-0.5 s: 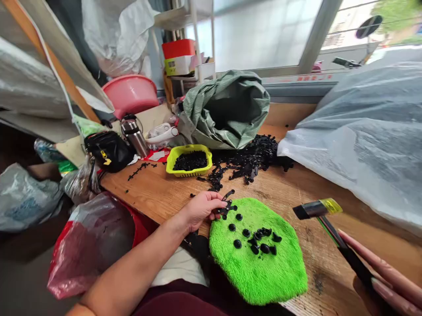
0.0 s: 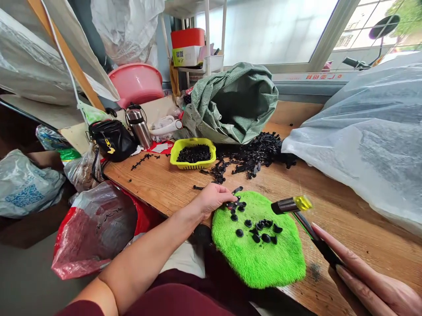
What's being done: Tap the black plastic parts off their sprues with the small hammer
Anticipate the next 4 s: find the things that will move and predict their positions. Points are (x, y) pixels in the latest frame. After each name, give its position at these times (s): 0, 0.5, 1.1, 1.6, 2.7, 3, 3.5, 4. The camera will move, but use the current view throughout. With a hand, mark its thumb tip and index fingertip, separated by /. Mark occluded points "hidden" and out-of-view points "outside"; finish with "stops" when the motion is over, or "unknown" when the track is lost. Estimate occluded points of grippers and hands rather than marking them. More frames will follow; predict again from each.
small hammer with yellow and black head: hidden (281, 211) (274, 202) hidden hidden (269, 221) (272, 222) (275, 223)

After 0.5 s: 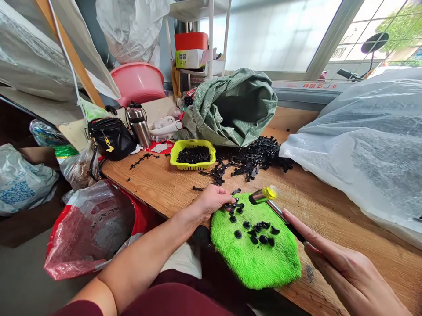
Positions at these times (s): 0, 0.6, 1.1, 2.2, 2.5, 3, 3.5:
small hammer with yellow and black head: (280, 212) (272, 204) hidden hidden (268, 222) (271, 223) (273, 225)

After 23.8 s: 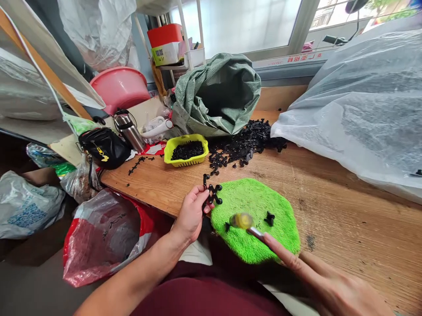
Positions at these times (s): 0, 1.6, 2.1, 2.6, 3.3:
small hammer with yellow and black head: (257, 234) hidden hidden (257, 222) (272, 214)
black plastic sprue with parts: (211, 192) (217, 198) stops
left hand: (212, 190)/(210, 191) (226, 198)/(220, 196) (224, 199)/(219, 196) (229, 199)/(218, 194) (225, 198)/(217, 193)

